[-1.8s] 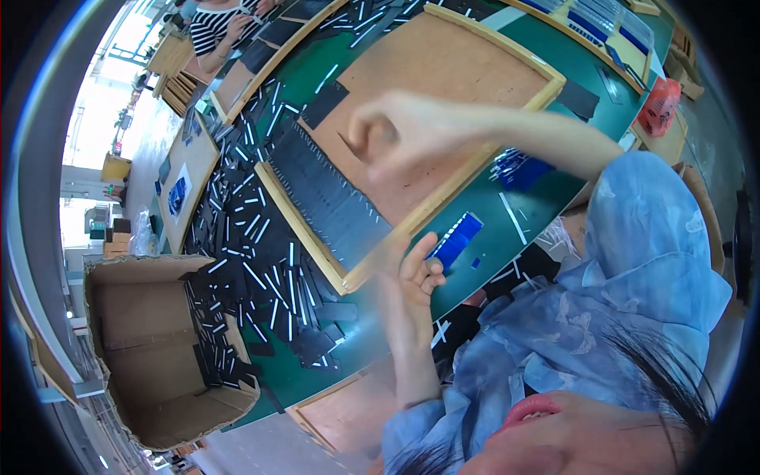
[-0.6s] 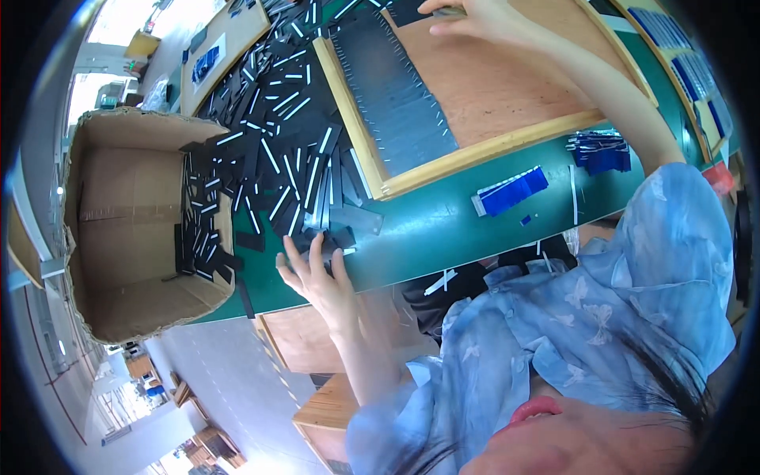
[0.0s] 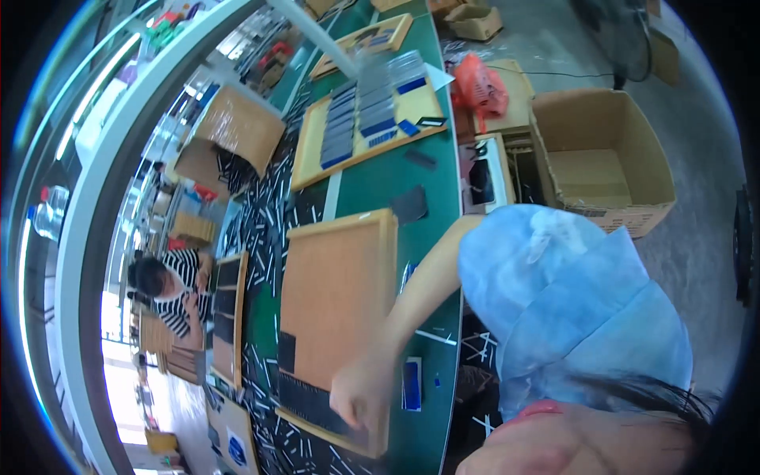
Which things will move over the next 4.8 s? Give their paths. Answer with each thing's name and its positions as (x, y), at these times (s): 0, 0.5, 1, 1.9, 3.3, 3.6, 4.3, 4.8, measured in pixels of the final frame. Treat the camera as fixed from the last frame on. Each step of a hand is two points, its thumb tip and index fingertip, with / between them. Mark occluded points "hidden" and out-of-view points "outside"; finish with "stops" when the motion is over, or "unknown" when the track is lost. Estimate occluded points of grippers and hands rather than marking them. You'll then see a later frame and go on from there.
small metal blade tool: hidden hidden hidden (461, 402) (417, 352) (419, 350) (433, 365) (425, 355)
black rectangular backing strip: (385, 474) (382, 456) (395, 441) (390, 443) (393, 445) (394, 444) (399, 418) (400, 400)
blue solar cell strip: hidden hidden hidden hidden (403, 382) (409, 381) (410, 404) (411, 397)
left hand: (347, 443)/(336, 442) (371, 452)/(352, 448) (382, 443)/(377, 433) (381, 468)/(380, 458) (390, 472)/(386, 462) (389, 471)/(386, 460) (382, 465)/(391, 432) (381, 452)/(396, 411)
right hand: (378, 425)/(364, 425) (404, 448)/(380, 449) (390, 442)/(368, 431) (453, 408)/(445, 397) (421, 360)/(400, 363) (426, 353)/(403, 358) (419, 370)/(402, 382) (428, 366)/(399, 372)

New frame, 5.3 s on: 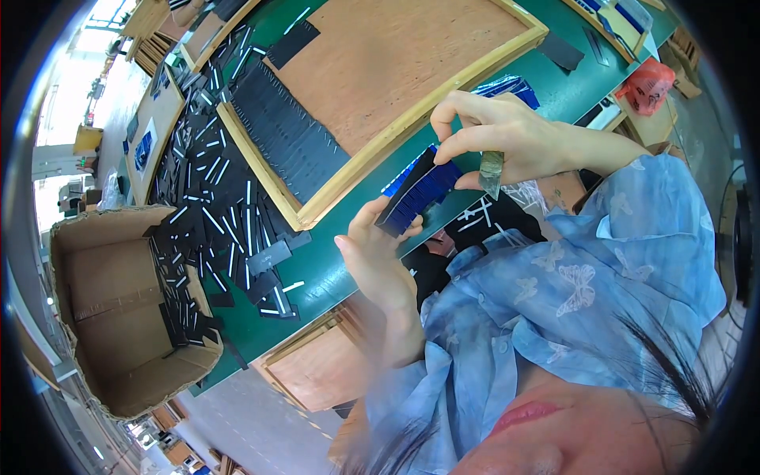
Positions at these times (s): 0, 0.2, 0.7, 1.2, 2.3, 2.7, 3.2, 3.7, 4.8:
small metal blade tool: (490, 173) (493, 174) (490, 177) (493, 175) (483, 171) (467, 155) (449, 137) (349, 54) (324, 50)
black rectangular backing strip: (407, 190) (408, 190) (409, 190) (417, 195) (414, 203) (417, 194) (412, 188) (316, 73) (290, 36)
left hand: (329, 239)/(379, 198) (330, 240)/(380, 198) (332, 241)/(381, 199) (376, 216)/(387, 200) (367, 217)/(381, 199) (376, 216)/(381, 200) (367, 213)/(357, 201) (358, 185)/(387, 156) (270, 273)/(260, 270)
right hand: (472, 184)/(451, 160) (473, 183)/(455, 161) (474, 185)/(458, 163) (473, 188)/(457, 165) (462, 198)/(445, 175) (440, 175)/(427, 138) (435, 173)/(448, 157) (350, 90)/(335, 71) (320, 66)/(310, 57)

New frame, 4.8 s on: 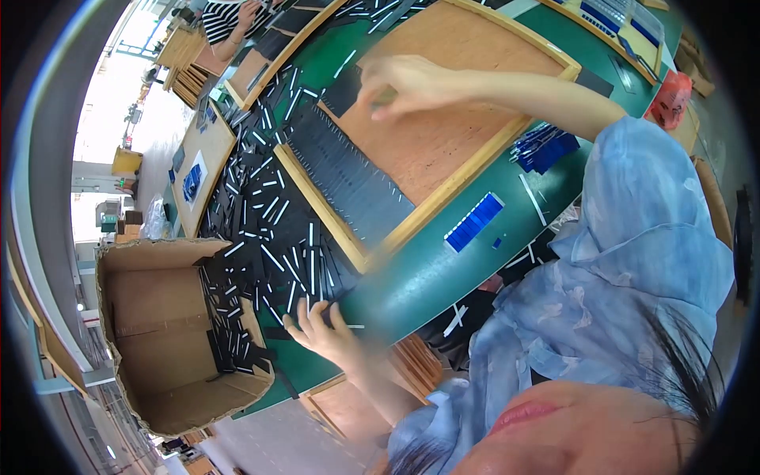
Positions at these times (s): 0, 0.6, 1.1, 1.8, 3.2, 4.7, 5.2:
small metal blade tool: (382, 99) (460, 227) (481, 218) (456, 253) (536, 234) hidden (529, 228)
black rectangular backing strip: (329, 316) (418, 266) (442, 255) (468, 265) (417, 263) (466, 254) (472, 258)
blue solar cell strip: hidden hidden hidden hidden (482, 232) (470, 255) (475, 259)
left hand: (330, 309)/(321, 306) (392, 287)/(389, 272) (431, 290)/(415, 266) (442, 272)/(441, 251) (370, 307)/(393, 275) (430, 268)/(437, 252) (429, 271)/(437, 256)
right hand: (380, 115)/(370, 105) (458, 267)/(427, 246) (463, 253)/(462, 235) (477, 282)/(457, 246) (512, 222)/(503, 219) unknown

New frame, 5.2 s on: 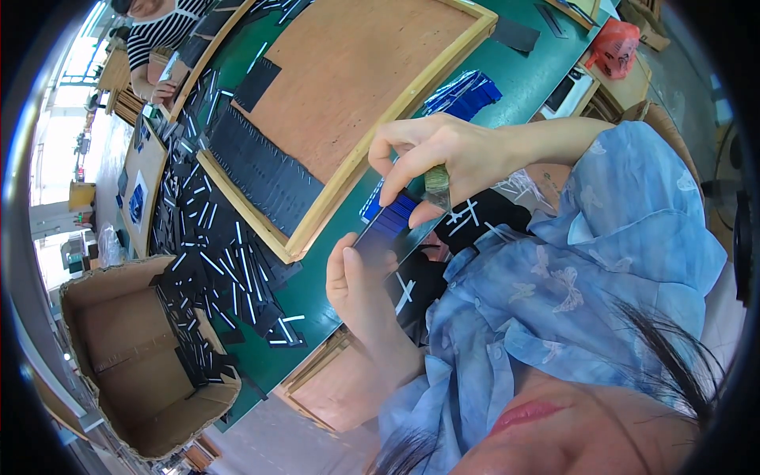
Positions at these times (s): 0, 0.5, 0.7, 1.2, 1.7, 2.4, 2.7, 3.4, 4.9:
small metal blade tool: (438, 188) (415, 168) (406, 161) (324, 112) (266, 78) (417, 30) (496, 37) hidden (354, 226)
large wooden tray: (338, 104) (338, 104) (338, 104) (338, 104) (338, 104) (327, 96) (336, 89) (329, 92) (323, 102)
black rectangular backing strip: (384, 230) (384, 228) (386, 227) (290, 139) (259, 86) hidden hidden hidden hidden
left hand: (344, 251)/(352, 234) (354, 258)/(354, 241) (348, 258)/(338, 247) (314, 220)/(338, 188) (332, 240)/(327, 227) (318, 247)/(292, 232) (310, 240)/(290, 226) (253, 271)/(232, 266) (334, 260)/(332, 240)
right hand: (424, 222)/(397, 203) (388, 200)/(393, 164) (396, 202)/(401, 186) (322, 170)/(303, 148) (277, 91)/(267, 82) (413, 59)/(388, 33) (489, 50)/(478, 21) (479, 34)/(473, 13) (375, 245)/(339, 218)

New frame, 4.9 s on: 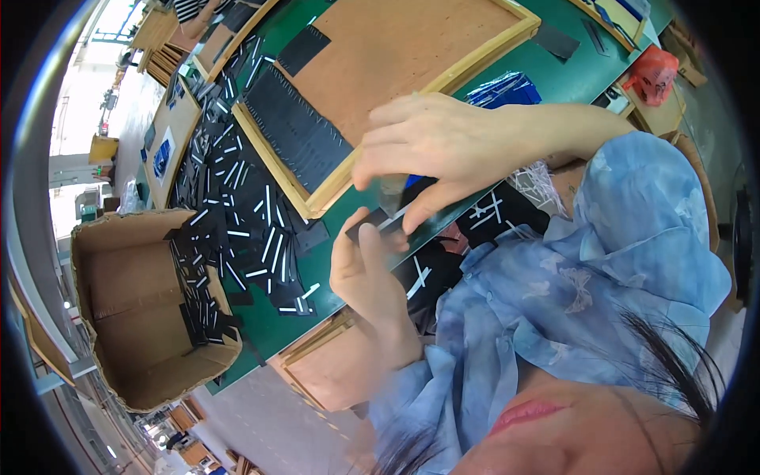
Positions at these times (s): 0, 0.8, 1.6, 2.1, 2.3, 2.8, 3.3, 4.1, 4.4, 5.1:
small metal blade tool: (392, 194) (457, 146) (480, 165) (480, 166) (478, 170) (481, 168) (482, 168) (473, 163) (470, 165) (411, 150)
black rectangular backing strip: (380, 222) (352, 225) (405, 192) (407, 192) (409, 193) (410, 193) (410, 194) (416, 199) stops
blue solar cell strip: hidden (422, 173) (417, 201) (419, 199) (420, 200) (421, 201) (421, 201) (422, 200) (417, 204) (415, 202)
white adhesive liner strip: (395, 216) (453, 213) stops
left hand: (363, 226)/(364, 207) (322, 260)/(324, 238) (336, 240)/(377, 205) (339, 240)/(380, 205) (341, 238)/(382, 204) (341, 238)/(383, 203) (342, 240)/(383, 205) (377, 218)/(384, 204) (371, 217)/(383, 204) (380, 221)/(384, 208)
right hand: (409, 215)/(380, 182) (457, 159)/(437, 143) (463, 178)/(436, 158) (465, 179)/(443, 160) (464, 182)/(442, 162) (466, 184)/(446, 163) (467, 184)/(448, 161) (462, 190)/(439, 168) (458, 192)/(438, 170) (413, 189)/(409, 147)

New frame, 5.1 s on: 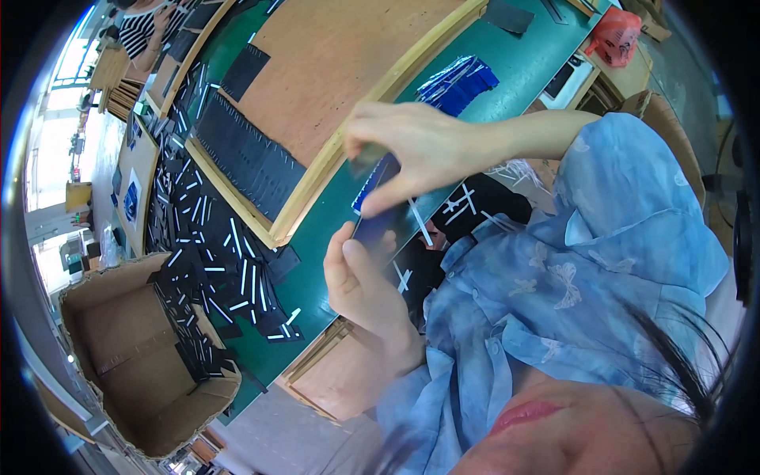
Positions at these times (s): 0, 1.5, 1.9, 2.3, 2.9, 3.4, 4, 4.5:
small metal blade tool: (366, 160) (262, 49) (301, 44) (342, 97) (347, 231) (392, 157) (448, 183) (431, 152)
black rectangular backing strip: (376, 214) (248, 58) hidden hidden hidden hidden hidden hidden
black rectangular backing strip: hidden hidden hidden (252, 300) (317, 266) (322, 241) (320, 247) (323, 241)
white adhesive liner strip: (419, 222) (419, 222) (425, 262) hidden hidden hidden hidden hidden
white adhesive liner strip: hidden hidden hidden hidden (321, 264) (324, 241) (456, 241) hidden
left hand: (344, 241)/(348, 224) (407, 251)/(419, 228) (414, 297)/(402, 286) (260, 287)/(250, 287) (347, 245)/(329, 233) (293, 273)/(296, 248) (295, 281)/(295, 263) (289, 289)/(301, 256)
right hand: (374, 202)/(364, 156) (264, 64)/(253, 54) (288, 80)/(270, 65) (328, 140)/(310, 127) (341, 247)/(329, 230) (407, 245)/(396, 239) (437, 197)/(428, 186) (422, 155)/(401, 149)

